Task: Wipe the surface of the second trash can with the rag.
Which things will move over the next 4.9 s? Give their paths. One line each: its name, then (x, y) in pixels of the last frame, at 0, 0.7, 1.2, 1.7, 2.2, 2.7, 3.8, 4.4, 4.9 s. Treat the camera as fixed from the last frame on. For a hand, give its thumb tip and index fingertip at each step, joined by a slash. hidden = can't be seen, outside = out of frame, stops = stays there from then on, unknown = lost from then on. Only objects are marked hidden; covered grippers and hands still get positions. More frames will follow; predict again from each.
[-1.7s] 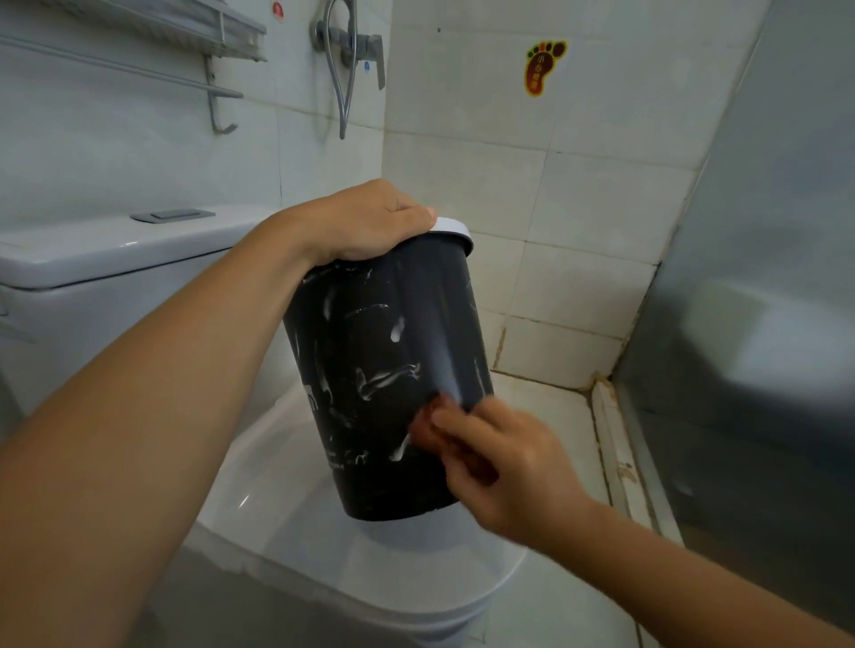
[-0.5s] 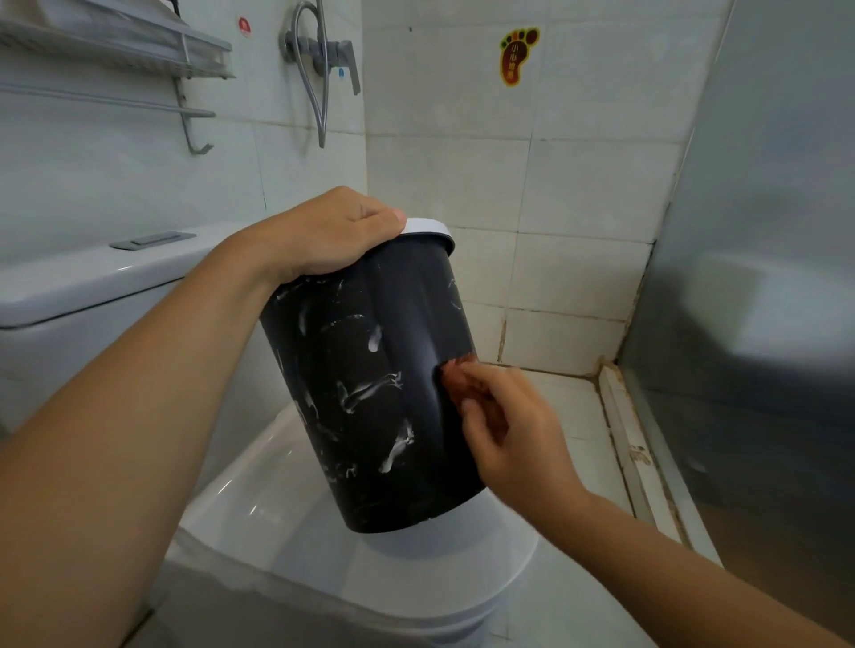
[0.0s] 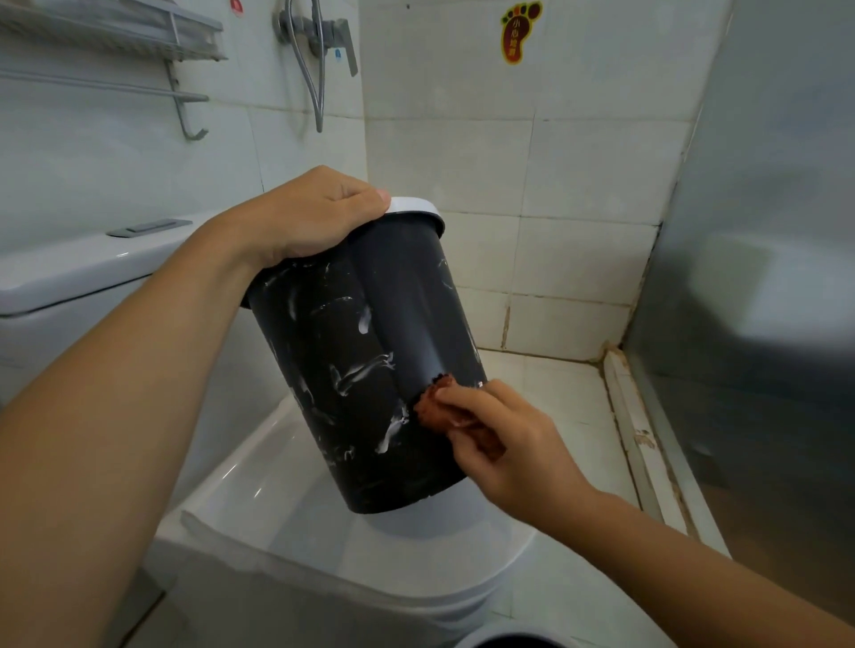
reddish-brown rag: (448, 410) (469, 383) (476, 368) (429, 421) (468, 391) (434, 401) (477, 356) (460, 356) (467, 332)
left hand: (390, 188)/(365, 230) (395, 214)/(375, 221) (394, 196)/(351, 231) (375, 196)/(338, 230) (387, 198)/(342, 229) (389, 198)/(341, 234) (399, 203)/(351, 238) (392, 205)/(346, 239) (386, 205)/(351, 239)
right hand: (452, 432)/(441, 391) (462, 402)/(462, 357) (468, 374)/(462, 346) (423, 442)/(419, 401) (457, 400)/(454, 368) (431, 415)/(425, 379) (464, 354)/(457, 330) (448, 357)/(441, 331) (453, 331)/(445, 307)

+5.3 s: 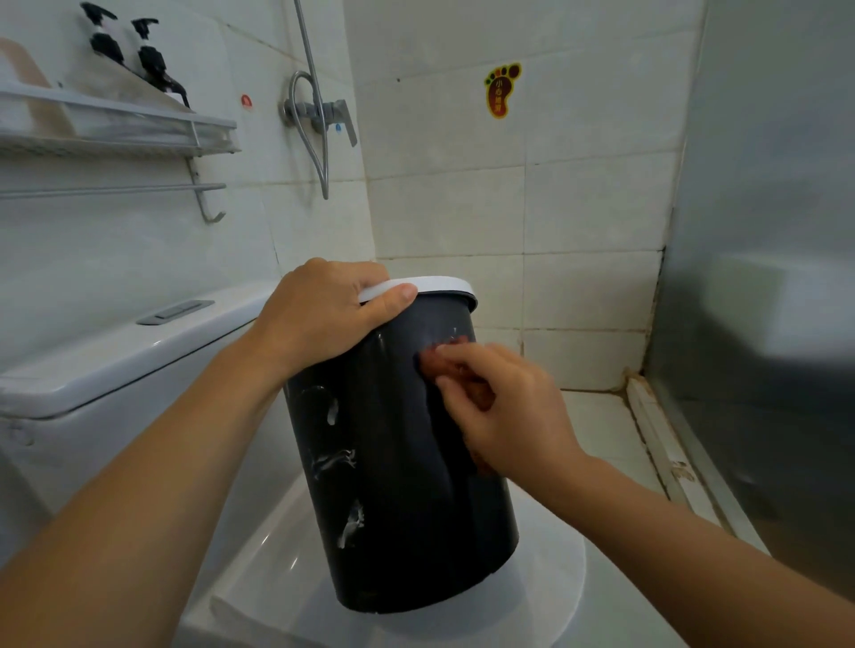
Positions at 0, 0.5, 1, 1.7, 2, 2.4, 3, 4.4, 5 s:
reddish-brown rag: (454, 374) (469, 351) (466, 340) (456, 368) (472, 357) (463, 365) (465, 361) (491, 337) (453, 371)
left hand: (406, 280)/(376, 309) (404, 283)/(365, 314) (392, 282)/(370, 309) (387, 280)/(360, 310) (394, 279)/(360, 308) (396, 279)/(364, 304) (394, 277)/(361, 308) (427, 272)/(393, 302) (413, 268)/(374, 301)
right hand: (446, 375)/(436, 352) (451, 333)/(444, 323) (445, 317)/(439, 307) (437, 344)/(432, 339) (447, 332)/(446, 332) (442, 342)/(438, 331) (446, 333)/(444, 329) (465, 352)/(486, 307) (450, 367)/(464, 361)

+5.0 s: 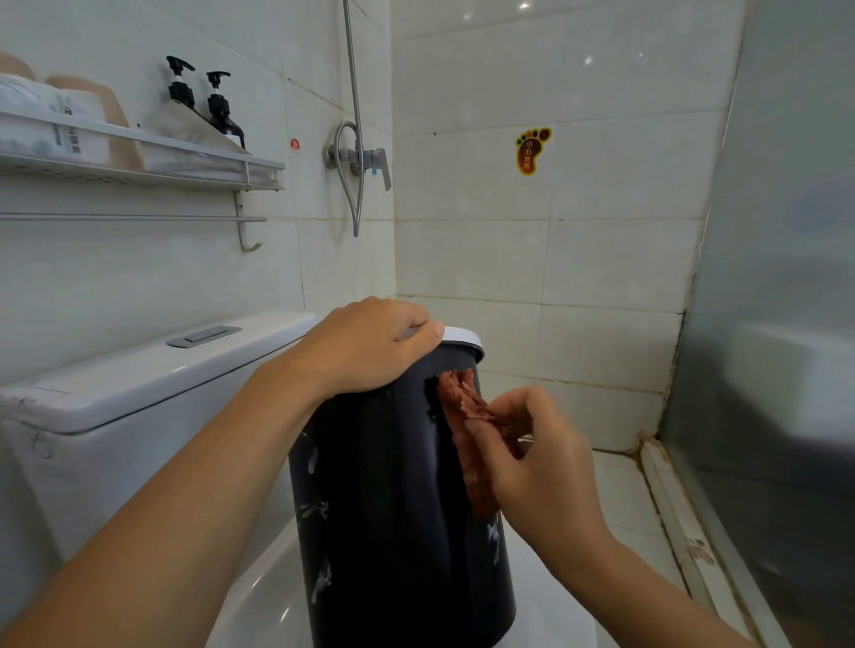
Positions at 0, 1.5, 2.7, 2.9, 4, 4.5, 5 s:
black trash can with white rim: (397, 492) (394, 485) (397, 486) (395, 485) (390, 499) (376, 485) (380, 490)
reddish-brown rag: (473, 428) (481, 368) (436, 399) (431, 398) (451, 412) (434, 536) (419, 385)
left hand: (441, 321)/(399, 349) (439, 333)/(447, 313) (436, 327)/(433, 327) (436, 326)/(435, 327) (443, 317)/(413, 353) (407, 311)/(371, 342) (415, 317)/(373, 344)
right hand: (470, 423)/(484, 419) (501, 306)/(506, 308) (436, 398)/(459, 352) (434, 384)/(447, 375) (445, 435)/(454, 378) (438, 547)/(435, 497) (415, 385)/(425, 358)

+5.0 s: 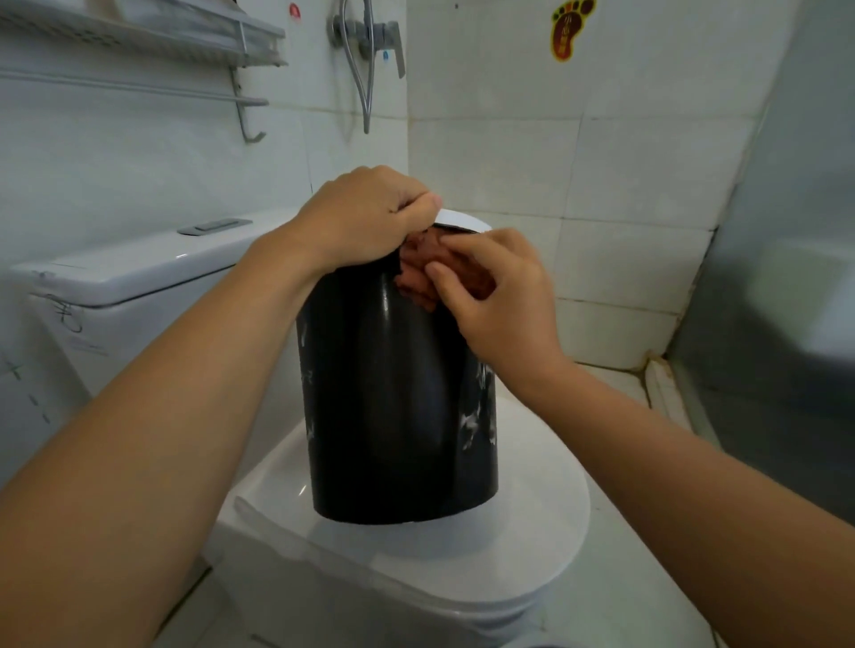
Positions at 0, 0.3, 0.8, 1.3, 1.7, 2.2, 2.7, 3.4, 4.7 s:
black trash can with white rim: (398, 370) (396, 367) (392, 371) (376, 366) (383, 367) (433, 377) (448, 394) (457, 391) (448, 393)
reddish-brown rag: (438, 269) (435, 440) (410, 316) (420, 420) (406, 427) (557, 327) (508, 343) (489, 313) (499, 280)
left hand: (435, 196)/(391, 224) (432, 194)/(389, 225) (413, 194)/(371, 220) (389, 186)/(380, 213) (445, 200)/(393, 226) (439, 192)/(381, 228) (445, 212)/(408, 249) (489, 218)/(483, 223) (460, 208)/(466, 225)
right hand: (435, 268)/(445, 242) (440, 455)/(442, 417) (414, 331)/(420, 298) (422, 442)/(424, 399) (413, 442)/(418, 405) (570, 299)/(575, 291) (525, 358)/(515, 320) (491, 330)/(500, 288) (494, 287)/(494, 263)

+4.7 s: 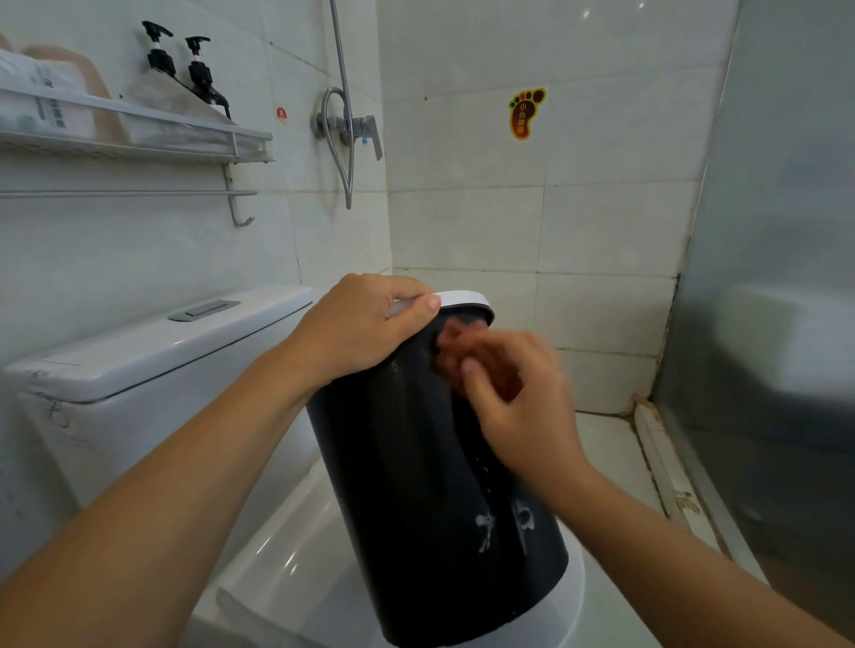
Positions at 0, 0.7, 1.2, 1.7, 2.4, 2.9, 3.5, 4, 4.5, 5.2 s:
black trash can with white rim: (430, 468) (418, 453) (419, 451) (416, 448) (407, 446) (398, 479) (415, 455) (439, 454) (425, 452) (428, 454)
reddish-brown rag: (470, 357) (483, 418) (474, 476) (484, 519) (512, 460) (506, 467) (503, 475) (490, 410) (464, 426) (475, 339)
left hand: (431, 294)/(437, 306) (420, 293)/(425, 293) (419, 292)/(426, 297) (425, 289)/(427, 299) (419, 285)/(423, 295) (405, 305)/(399, 321) (418, 294)/(402, 310) (460, 297)/(413, 327) (432, 290)/(387, 324) (433, 293)/(392, 321)
right hand: (466, 364)/(464, 342) (478, 431)/(480, 395) (472, 492)/(468, 452) (483, 544)/(478, 501) (512, 468)/(512, 441) (504, 474)/(495, 447) (505, 489)/(505, 448) (488, 424)/(494, 387) (464, 439)/(465, 403) (470, 340)/(477, 323)

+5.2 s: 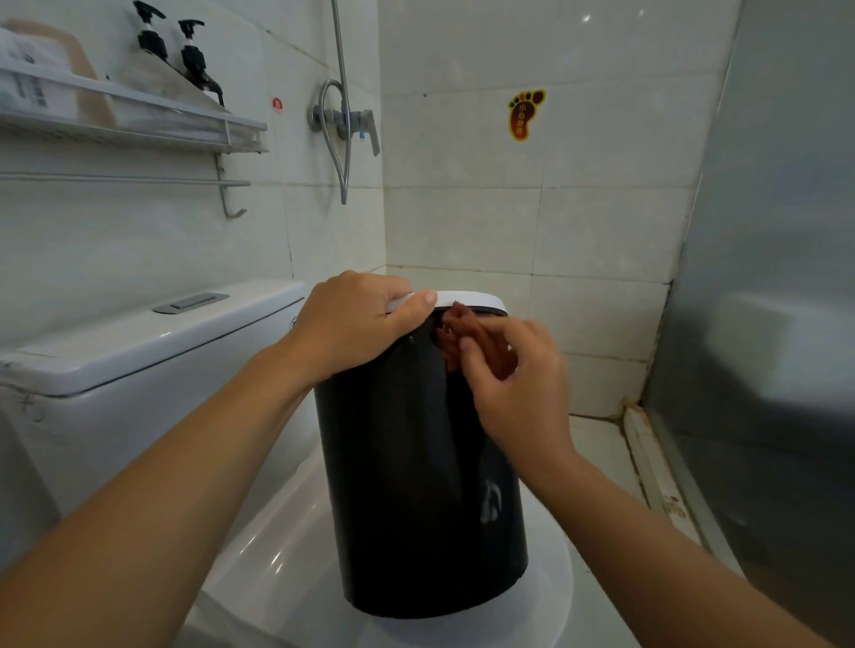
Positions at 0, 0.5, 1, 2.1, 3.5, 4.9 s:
black trash can with white rim: (418, 457) (416, 457) (411, 455) (396, 439) (418, 449) (405, 433)
reddish-brown rag: (469, 341) (475, 338) (465, 349) (461, 461) (473, 482) (481, 514)
left hand: (428, 292)/(384, 319) (423, 291)/(379, 322) (415, 291)/(363, 321) (453, 290)/(396, 306) (442, 286)/(379, 314) (414, 278)/(372, 310)
right hand: (464, 341)/(471, 324) (475, 344)/(478, 321) (465, 354)/(469, 326) (454, 486)/(471, 443) (468, 503)/(474, 452) (473, 544)/(481, 491)

